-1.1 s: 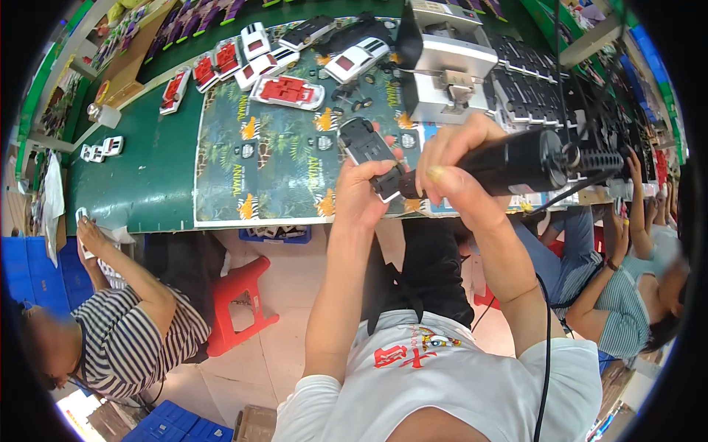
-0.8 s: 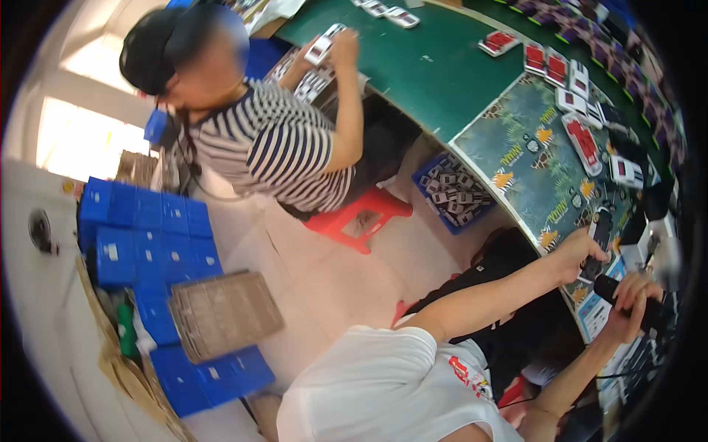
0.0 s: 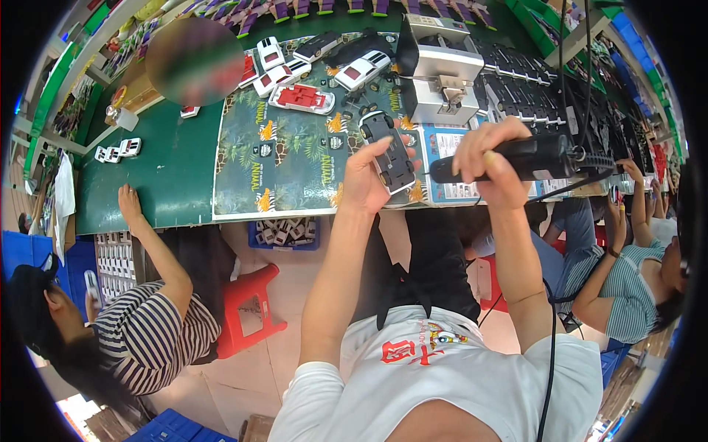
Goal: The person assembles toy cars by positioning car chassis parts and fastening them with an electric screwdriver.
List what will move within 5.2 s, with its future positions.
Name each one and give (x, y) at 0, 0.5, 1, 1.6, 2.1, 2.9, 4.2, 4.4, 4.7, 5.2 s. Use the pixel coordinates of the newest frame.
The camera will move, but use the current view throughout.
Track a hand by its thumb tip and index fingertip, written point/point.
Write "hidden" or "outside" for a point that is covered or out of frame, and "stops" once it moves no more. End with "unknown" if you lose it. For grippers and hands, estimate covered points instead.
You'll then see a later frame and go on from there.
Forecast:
black electric screwdriver: (514, 160) (518, 153) (552, 182) (610, 234) (599, 156) (501, 51) (464, 109) (467, 111) (523, 81) (494, 51)
white toy car with black chassis: (387, 151) (244, 153) hidden hidden hidden hidden hidden hidden hidden hidden
white toy car with black chassis: hidden hidden hidden (529, 153) (409, 174) (401, 170) (409, 183) (408, 184) (392, 167) (375, 161)
left hand: (387, 144)/(396, 124) (273, 180)/(252, 134) (430, 193)/(426, 171) (538, 157)/(512, 134) (410, 155)/(411, 151) (402, 154)/(404, 148) (415, 160)/(417, 153) (412, 160)/(413, 153) (395, 151)/(395, 143) (387, 162)/(370, 135)
right hand: (483, 158)/(484, 150) (507, 136)/(509, 138) (526, 176)/(534, 171) (587, 241)/(588, 225) (583, 141)/(579, 138) (465, 42)/(474, 59) (406, 117)/(430, 110) (406, 117)/(431, 111) (473, 72)/(475, 77) (453, 45)/(465, 59)

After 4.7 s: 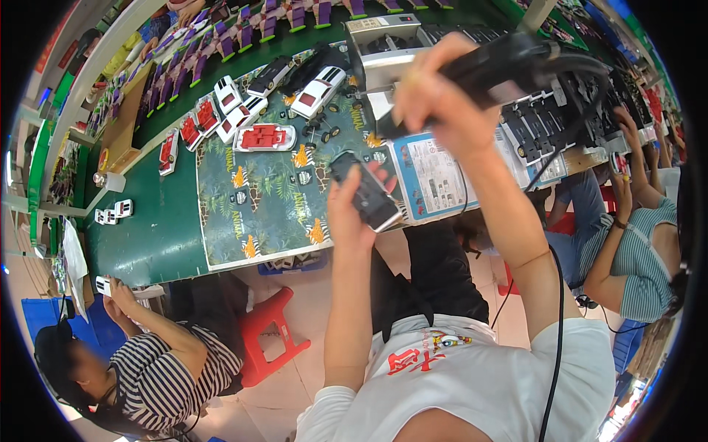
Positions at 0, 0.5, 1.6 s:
black electric screwdriver: (476, 77) (439, 43) (417, 154)
white toy car with black chassis: (364, 191) (346, 187) (338, 186)
left hand: (363, 174)/(363, 164) (358, 187)/(336, 160) (342, 178)/(334, 161)
right hand: (408, 86)/(415, 88) (389, 51)/(407, 62) (351, 192)/(367, 181)

